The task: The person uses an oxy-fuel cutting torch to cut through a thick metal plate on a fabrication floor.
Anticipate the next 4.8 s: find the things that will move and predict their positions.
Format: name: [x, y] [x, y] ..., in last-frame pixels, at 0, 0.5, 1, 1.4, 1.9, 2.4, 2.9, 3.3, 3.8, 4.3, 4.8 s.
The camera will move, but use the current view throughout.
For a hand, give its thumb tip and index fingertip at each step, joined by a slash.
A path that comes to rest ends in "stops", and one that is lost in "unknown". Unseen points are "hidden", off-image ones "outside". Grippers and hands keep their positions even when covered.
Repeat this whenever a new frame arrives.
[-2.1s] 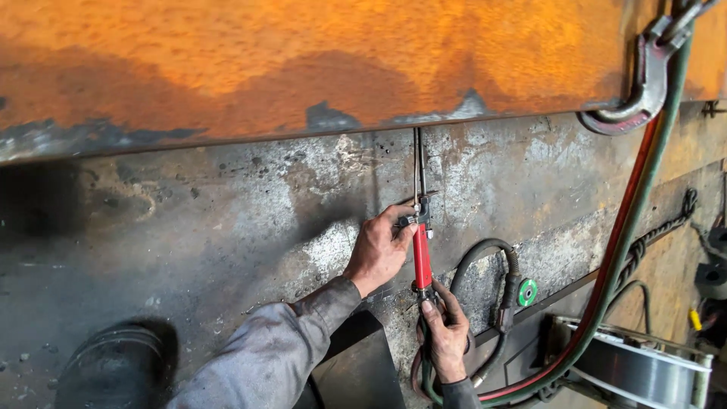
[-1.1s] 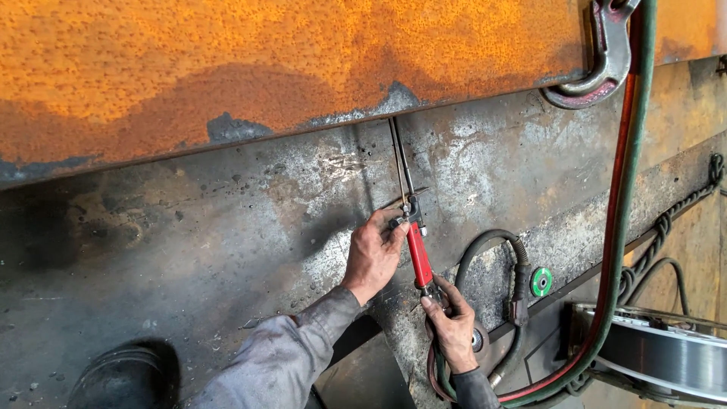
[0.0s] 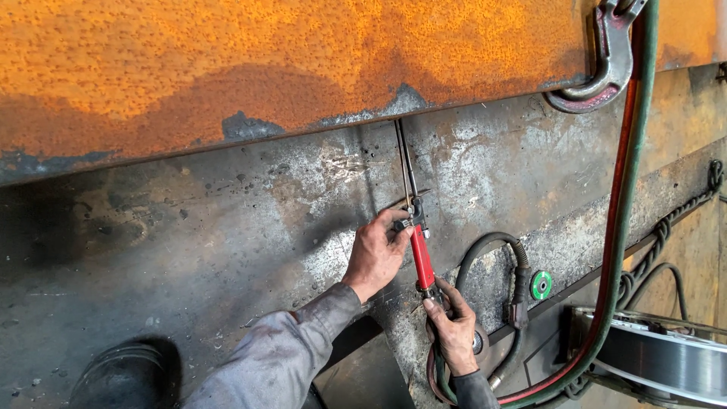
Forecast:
red-handled cutting torch: [419, 242] [419, 241] [418, 241] [417, 240] [418, 238] [418, 236] [419, 234] [420, 229] [420, 225] stops
left hand: [410, 230]/[407, 220] [409, 230]/[406, 221] [407, 227]/[403, 221] [408, 227]/[403, 221] [406, 225]/[402, 219] [406, 222]/[402, 218] [407, 218]/[402, 214] [406, 214]/[401, 210] [407, 209]/[400, 205] stops
right hand: [428, 303]/[435, 281] [426, 302]/[434, 280] [426, 301]/[433, 280] [427, 301]/[434, 279] [426, 300]/[434, 278] [427, 297]/[436, 275] [430, 295]/[440, 272] [432, 291]/[441, 267] [433, 287]/[442, 264] stops

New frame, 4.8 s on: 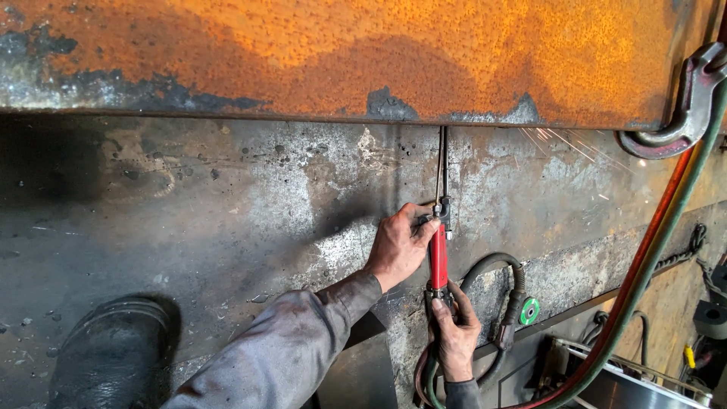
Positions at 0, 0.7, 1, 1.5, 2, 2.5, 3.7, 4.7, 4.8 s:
red-handled cutting torch: [438, 241] [439, 240] [439, 239] [439, 238] [439, 237] [439, 236] [437, 232] [440, 208] [442, 206]
left hand: [436, 223]/[428, 217] [436, 221]/[429, 217] [436, 221]/[429, 217] [435, 220]/[429, 216] [436, 218]/[430, 214] [435, 216]/[428, 213] [433, 211]/[425, 210] [440, 184]/[430, 181] [441, 183]/[432, 179]
right hand: [436, 304]/[447, 283] [436, 303]/[448, 282] [436, 302]/[448, 282] [436, 301]/[448, 281] [437, 299]/[448, 279] [437, 299]/[448, 279] [436, 296]/[447, 276] [440, 272]/[448, 252] [441, 270]/[449, 251]

